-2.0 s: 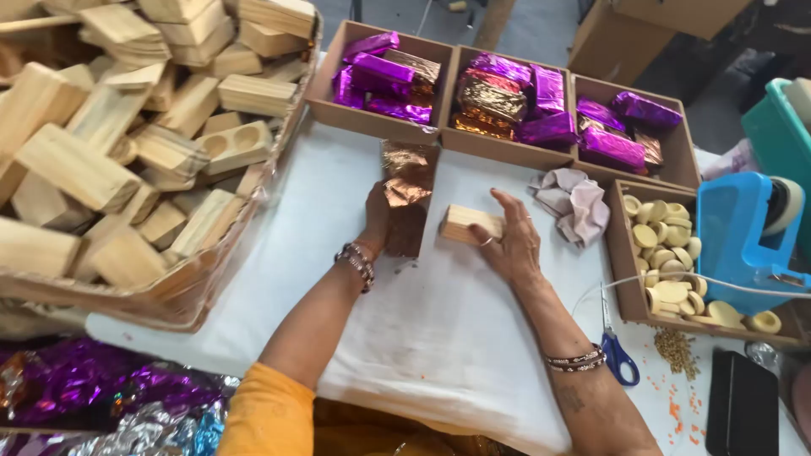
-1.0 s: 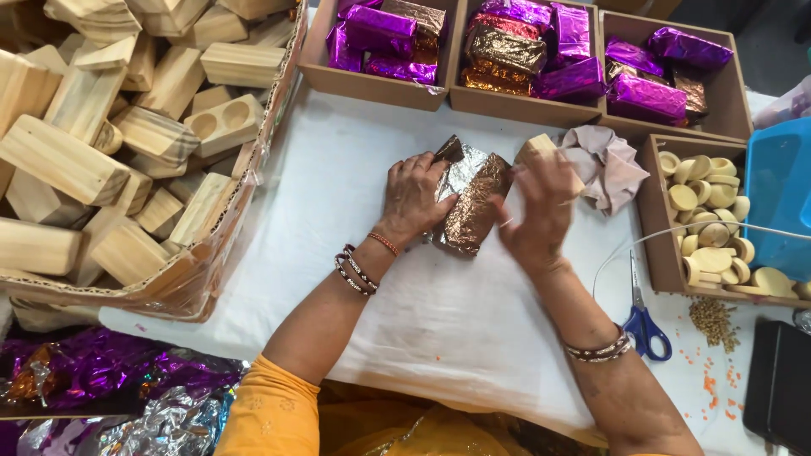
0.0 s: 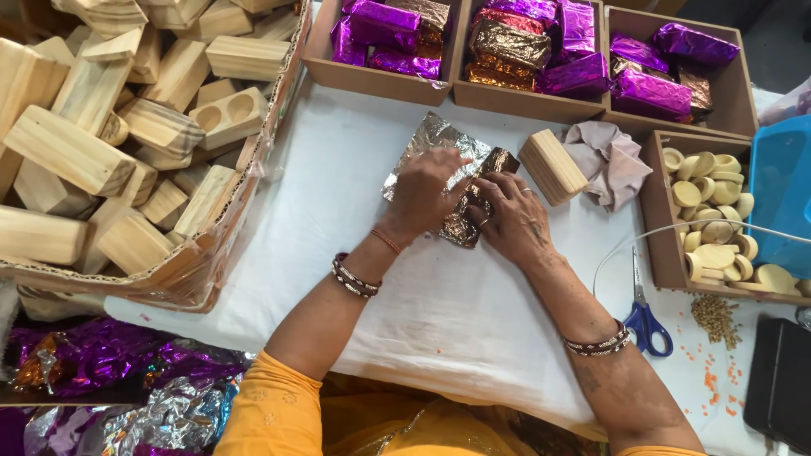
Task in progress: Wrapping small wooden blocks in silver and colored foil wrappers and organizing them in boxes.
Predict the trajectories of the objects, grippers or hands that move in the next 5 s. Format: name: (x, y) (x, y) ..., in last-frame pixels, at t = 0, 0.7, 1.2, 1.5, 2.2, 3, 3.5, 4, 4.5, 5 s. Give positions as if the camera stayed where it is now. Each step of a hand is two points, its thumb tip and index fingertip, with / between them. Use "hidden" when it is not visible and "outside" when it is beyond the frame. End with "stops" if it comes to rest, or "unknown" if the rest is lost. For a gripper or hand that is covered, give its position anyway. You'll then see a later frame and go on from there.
copper and silver foil sheet: (451, 175) (436, 164) (416, 167) (404, 151) (479, 172) (469, 190) (450, 175) (456, 186) (455, 195) (466, 184)
small wooden block: (553, 166) (553, 166) (553, 166) (553, 166) (553, 166) (553, 166) (550, 162) (545, 149) (488, 178) (508, 169)
left hand: (460, 173)/(467, 153) (440, 189)/(435, 166) (466, 204)/(446, 165) (449, 190)/(453, 174) (462, 205)/(459, 211) (459, 226)/(471, 215) (466, 217)/(457, 172) (476, 216)/(461, 173) (480, 225)/(448, 141) (478, 224)/(462, 142)
right hand: (473, 212)/(478, 181) (488, 199)/(490, 172) (489, 196)/(493, 170) (491, 193)/(500, 161) (482, 206)/(478, 196) (483, 206)/(484, 188) (554, 168)/(574, 150) (539, 164)/(567, 147) (489, 193)/(503, 172) (514, 189)/(524, 154)

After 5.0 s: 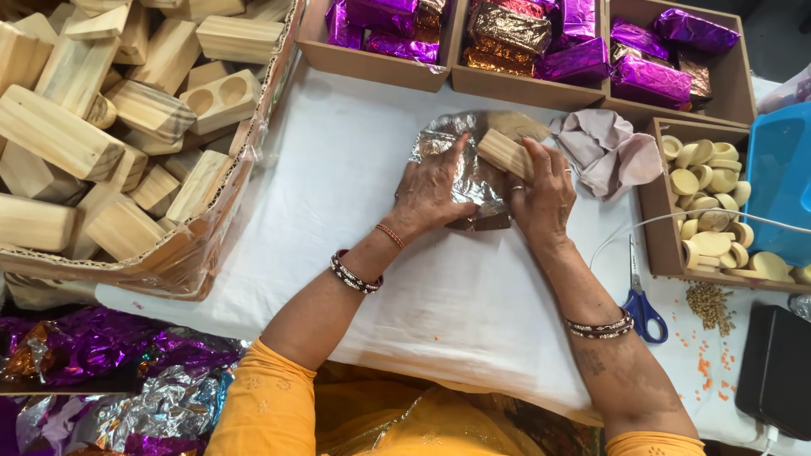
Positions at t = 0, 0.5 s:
copper and silver foil sheet: (466, 171) (451, 189)
small wooden block: (509, 156) (476, 178)
left hand: (478, 212)/(462, 128) (480, 189)/(475, 149)
right hand: (515, 176)/(526, 140) (484, 197)/(486, 169)

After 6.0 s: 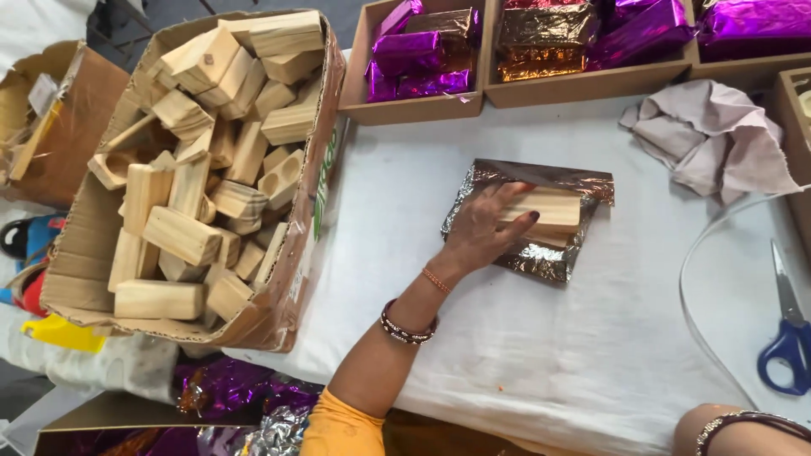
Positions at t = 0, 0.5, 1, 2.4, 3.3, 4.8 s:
copper and silver foil sheet: (530, 218) (509, 225) (572, 198) (563, 151) (580, 158) (590, 162)
small wooden block: (541, 212) (521, 221) (584, 210) (568, 183) (592, 182) (596, 161)
left hand: (536, 217)/(528, 187) (516, 221)/(510, 194) (581, 226)/(581, 187) (568, 206)/(563, 157) (571, 187)/(573, 194) (568, 166)/(561, 129)

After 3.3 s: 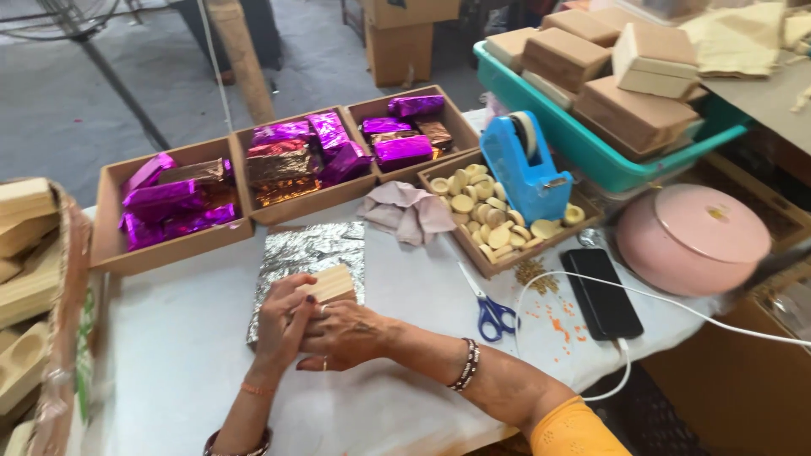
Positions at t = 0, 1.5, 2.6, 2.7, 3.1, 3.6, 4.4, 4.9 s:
small wooden block: (324, 290) (324, 275) (349, 251) (353, 244) (330, 273) (330, 286) (336, 286) (340, 286)
left hand: (312, 299)/(316, 303) (307, 283)/(294, 259) (336, 332)/(323, 303) (352, 317)/(335, 287) (294, 274)/(278, 266) (337, 296)/(319, 265) (350, 334)/(338, 313) (349, 317)/(337, 299)
right hand: (304, 370)/(300, 351) (330, 294)/(329, 262) (354, 273)/(353, 238) (360, 268)/(358, 233) (335, 291)/(332, 251) (345, 308)/(322, 275) (353, 294)/(329, 267) (343, 290)/(334, 265)

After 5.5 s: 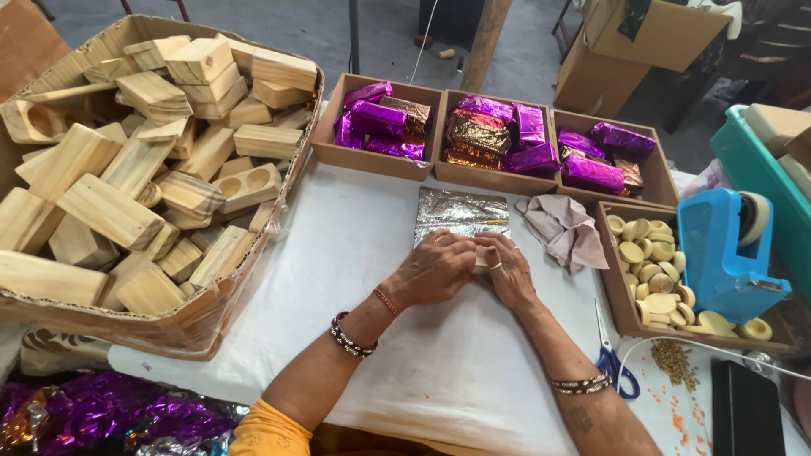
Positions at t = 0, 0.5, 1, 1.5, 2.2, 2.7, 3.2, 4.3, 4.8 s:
small wooden block: (474, 257) (469, 253) (471, 254) (466, 245) (464, 244) (463, 253) (460, 255) (475, 261) (476, 259)
left hand: (471, 271)/(466, 268) (465, 254)/(457, 250) (462, 275)/(461, 268) (462, 264)/(462, 259) (456, 278)/(459, 247) (455, 255)/(451, 246) (444, 239)/(437, 240) (472, 272)/(478, 255) (470, 271)/(477, 254)
right hand: (489, 247)/(473, 241) (472, 272)/(470, 250) (473, 272)/(473, 244) (475, 264)/(476, 240) (484, 258)/(479, 250) (482, 256)/(485, 253) (488, 249)/(491, 250) (514, 239)/(513, 238) (506, 266)/(508, 231)

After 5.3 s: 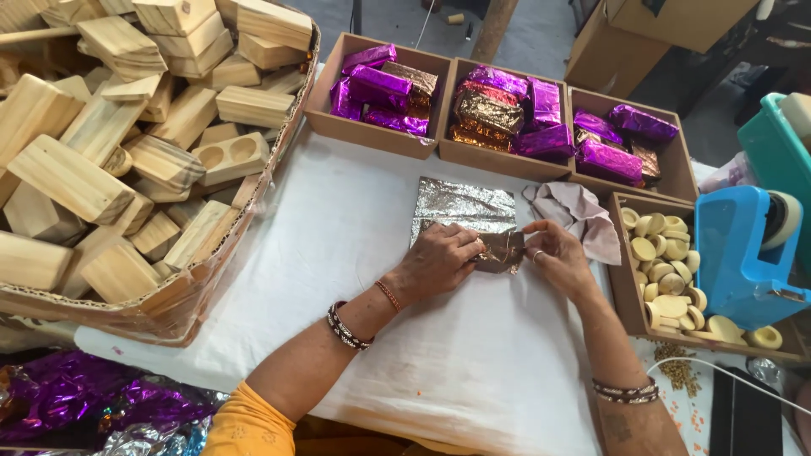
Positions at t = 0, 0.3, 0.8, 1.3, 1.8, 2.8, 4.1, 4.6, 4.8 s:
small wooden block: (479, 248) (475, 248) (472, 245) (472, 251) (475, 257) (473, 249) (467, 243) stops
left hand: (473, 266)/(481, 248) (477, 263)/(480, 246) (463, 242)/(460, 214) (458, 235)/(454, 233) (471, 274)/(467, 270) (471, 250)/(470, 244) (466, 241)/(463, 232) (450, 263)/(450, 245) (445, 251)/(443, 241)
right hand: (532, 260)/(519, 232) (493, 250)/(496, 234) (486, 256)/(492, 227) (485, 255)/(494, 230) (488, 257)/(488, 235) (497, 264)/(489, 236) (456, 296)/(476, 230) (498, 243)/(496, 229) (498, 241)/(496, 227)

